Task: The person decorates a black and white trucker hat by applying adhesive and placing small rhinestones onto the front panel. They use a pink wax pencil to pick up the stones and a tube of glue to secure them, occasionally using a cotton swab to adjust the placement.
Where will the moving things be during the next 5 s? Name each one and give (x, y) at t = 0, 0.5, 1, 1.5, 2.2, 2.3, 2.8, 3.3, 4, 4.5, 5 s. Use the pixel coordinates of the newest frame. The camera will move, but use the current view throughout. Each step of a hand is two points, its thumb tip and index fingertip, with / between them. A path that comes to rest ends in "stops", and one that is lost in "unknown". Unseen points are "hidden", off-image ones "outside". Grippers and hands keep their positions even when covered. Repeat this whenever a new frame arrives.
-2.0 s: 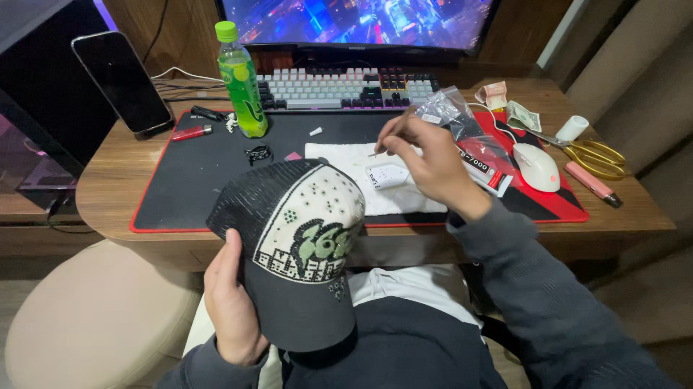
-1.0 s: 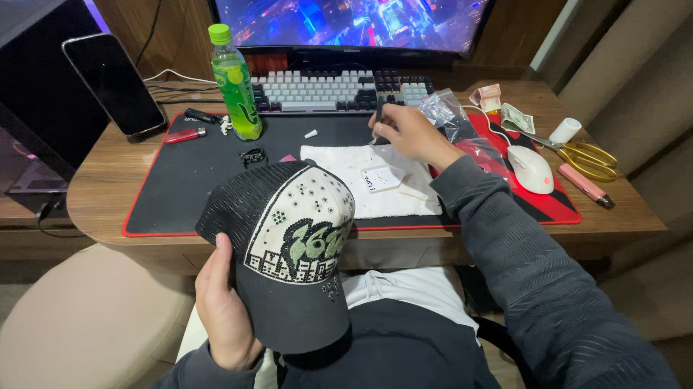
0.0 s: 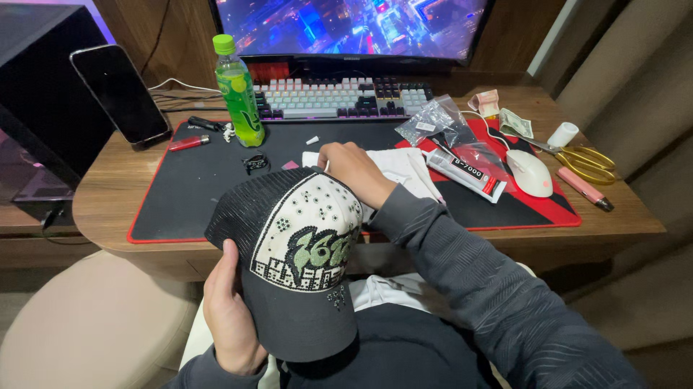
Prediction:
black and white trucker hat: (292, 259) (288, 255) (291, 257) (289, 257) (293, 259) (292, 259) (293, 259) (295, 260) (298, 254) (271, 245) (160, 188)
white rhinestone picker pen with pink ends: (423, 176) (423, 176) (423, 176) (424, 157) (409, 214) (413, 221) (432, 242) (407, 249) (319, 266) (326, 289) (432, 124)
left hand: (228, 246)/(253, 231) (226, 244)/(252, 228) (230, 245)/(253, 231) (229, 244)/(255, 232) (232, 245)/(258, 237) (231, 245)/(258, 238) (232, 245)/(259, 237) (244, 245)/(260, 264) (267, 254)/(276, 242) (225, 248)/(241, 266) (86, 196)/(114, 220)
right hand: (321, 182)/(323, 176) (416, 144)/(415, 144) (425, 160)/(431, 162) (420, 152)/(408, 131) (420, 219)/(409, 201) (419, 228)/(404, 205) (441, 249)/(419, 223) (417, 256)/(397, 224) (324, 270)/(312, 260) (327, 302)/(302, 270) (429, 130)/(413, 118)

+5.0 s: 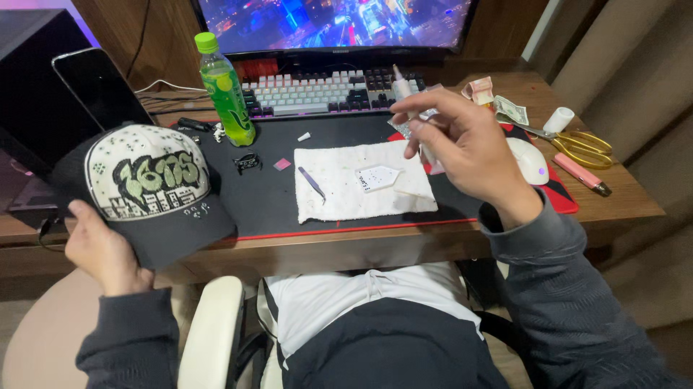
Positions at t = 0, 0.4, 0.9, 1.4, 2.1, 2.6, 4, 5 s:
black and white trucker hat: (148, 192) (177, 182) stops
white rhinestone picker pen with pink ends: (415, 117) (439, 142) (510, 117) (508, 112) (463, 152) (547, 172) (543, 228) (516, 250)
small pink wax square: (281, 164) (281, 164) (281, 164) (318, 159) (405, 148) (412, 148) (406, 148) (405, 157)
left hand: (74, 204)/(105, 226) (99, 190)/(90, 202) (279, 167)/(270, 170) (278, 162)/(275, 167) (393, 146)/(416, 154) (402, 153)/(413, 148) (401, 154)/(401, 133) (399, 157)/(394, 156)
right hand: (413, 123)/(395, 112) (402, 153)/(411, 106) (491, 120)/(440, 126) (474, 120)/(450, 118) (415, 143)/(426, 122) (502, 133)/(503, 86) (475, 180)/(493, 167) (442, 180)/(452, 180)

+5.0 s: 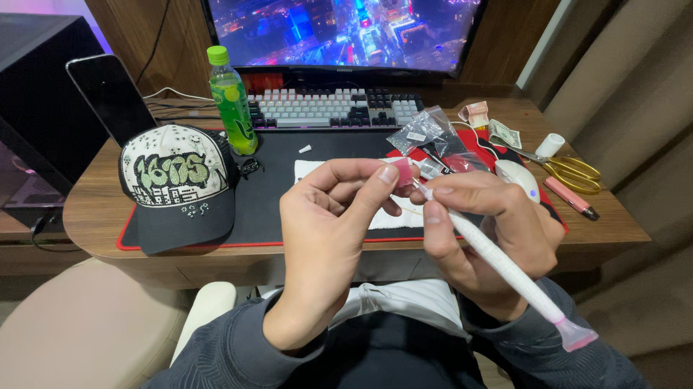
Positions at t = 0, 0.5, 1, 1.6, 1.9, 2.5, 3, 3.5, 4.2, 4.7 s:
white rhinestone picker pen with pink ends: (500, 264) (499, 263) (494, 264) (467, 264) (448, 265) (507, 210) (469, 165) (442, 173) (437, 145) (438, 147)
small pink wax square: (401, 173) (402, 174) (401, 172) (401, 166) (401, 165) (399, 164) (400, 174) (399, 174) (279, 170) (277, 174)
left hand: (394, 172)/(390, 171) (396, 174)/(392, 171) (395, 174)/(393, 172) (394, 177)/(386, 175) (397, 178)/(390, 173) (391, 172)/(383, 171) (386, 174)/(391, 171) (385, 174)/(394, 174) (280, 163)/(281, 162) (294, 159)/(285, 153)
right hand: (434, 195)/(443, 196) (434, 196)/(443, 196) (425, 194)/(436, 195) (412, 192)/(426, 191) (404, 195)/(416, 189) (430, 178)/(438, 176) (442, 166)/(432, 179) (432, 163)/(428, 181) (415, 134)/(405, 137) (409, 140)/(402, 145)

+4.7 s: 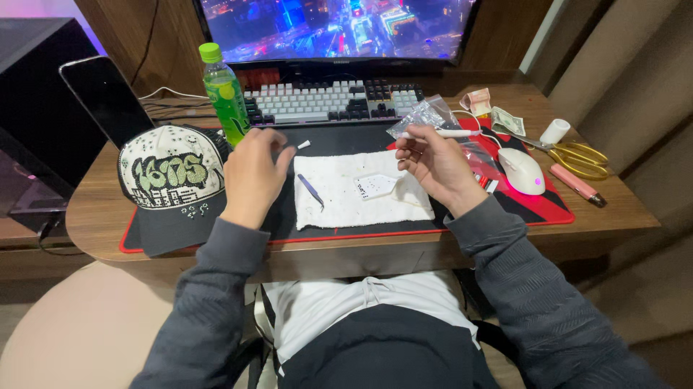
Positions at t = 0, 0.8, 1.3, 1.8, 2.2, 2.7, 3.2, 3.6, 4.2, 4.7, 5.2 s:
black and white trucker hat: (174, 187) (170, 186) (165, 186) (288, 226) (328, 250) (279, 228) (253, 218) (251, 224) stops
white rhinestone picker pen with pink ends: (439, 134) (436, 141) (432, 148) (434, 150) (430, 151) (420, 135) (396, 146) (412, 135) (398, 152) (377, 159) (392, 152)
left hand: (291, 151)/(282, 145) (134, 225)/(155, 215) (121, 215)/(140, 189) (294, 277)/(300, 245) (314, 296)/(327, 261) (224, 262)/(270, 234) (216, 257)/(248, 231) (214, 259)/(244, 232) stops
right hand: (409, 128)/(402, 133) (406, 136)/(406, 136) (401, 143)/(401, 143) (403, 144)/(403, 146) (401, 146)/(401, 147) (393, 147)/(388, 149) (379, 159)/(380, 161) (393, 150)/(395, 159) (409, 144)/(395, 109) (379, 153)/(376, 137) (396, 141)/(390, 132)

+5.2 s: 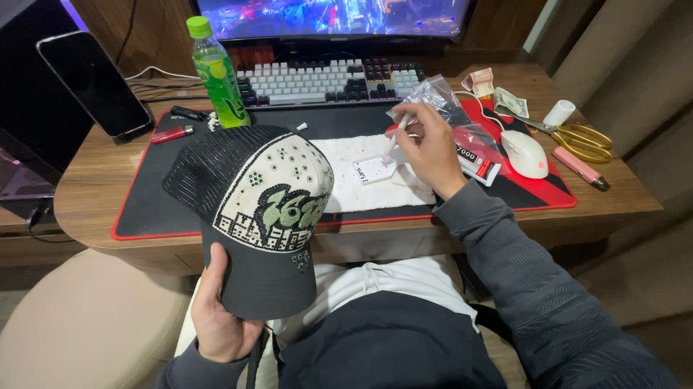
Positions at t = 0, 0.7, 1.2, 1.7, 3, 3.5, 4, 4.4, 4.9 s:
black and white trucker hat: (253, 216) (254, 218) (255, 217) (256, 217) (303, 246) stops
white rhinestone picker pen with pink ends: (396, 137) (399, 117) (407, 129) (407, 127) (440, 172) (432, 175) (427, 174) (425, 175) (431, 172)
left hand: (215, 250)/(241, 222) (214, 249)/(242, 222) (214, 247)/(240, 220) (214, 248)/(241, 220) (270, 279)/(292, 248) stops
right hand: (401, 126)/(394, 116) (404, 125)/(411, 92) (391, 141)/(393, 143) (390, 142)/(396, 154) (371, 183)/(369, 183) (365, 184)/(361, 178) (363, 187)/(358, 180) (360, 186)/(358, 180) (367, 183)/(362, 179)

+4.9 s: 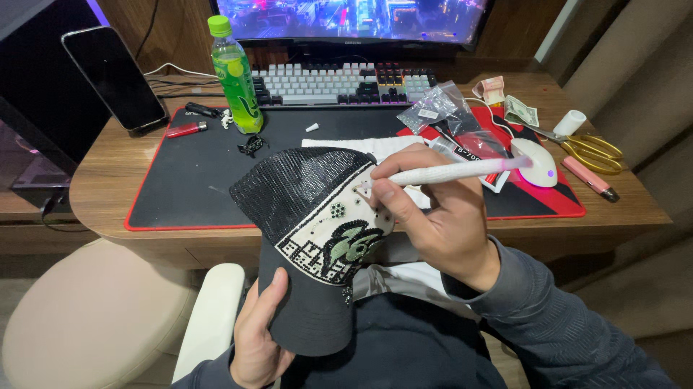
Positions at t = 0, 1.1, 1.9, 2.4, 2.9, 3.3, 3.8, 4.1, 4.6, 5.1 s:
black and white trucker hat: (310, 245) (287, 230) (305, 238) (312, 245) (311, 246) (311, 246) (307, 239) (286, 230) (292, 231) (295, 232)
white rhinestone picker pen with pink ends: (446, 173) (414, 135) (451, 112) (441, 170) (437, 175) (437, 175) (474, 104) (420, 134) (423, 133) (417, 136)
left hand: (278, 275)/(301, 244) (251, 258)/(273, 231) (266, 264)/(283, 237) (275, 272)/(298, 245) (276, 271)/(301, 245) (276, 272)/(300, 241) (266, 268)/(284, 243) (250, 260)/(267, 230) (256, 260)/(273, 234) (257, 260)/(275, 233)
right hand: (382, 182)/(377, 178) (396, 150)/(397, 155) (408, 128)/(405, 134) (380, 183)/(373, 178) (375, 187)/(371, 181) (374, 188)/(370, 181) (426, 111)/(420, 113) (400, 147)/(398, 150) (403, 142)/(402, 147) (396, 149)/(398, 154)

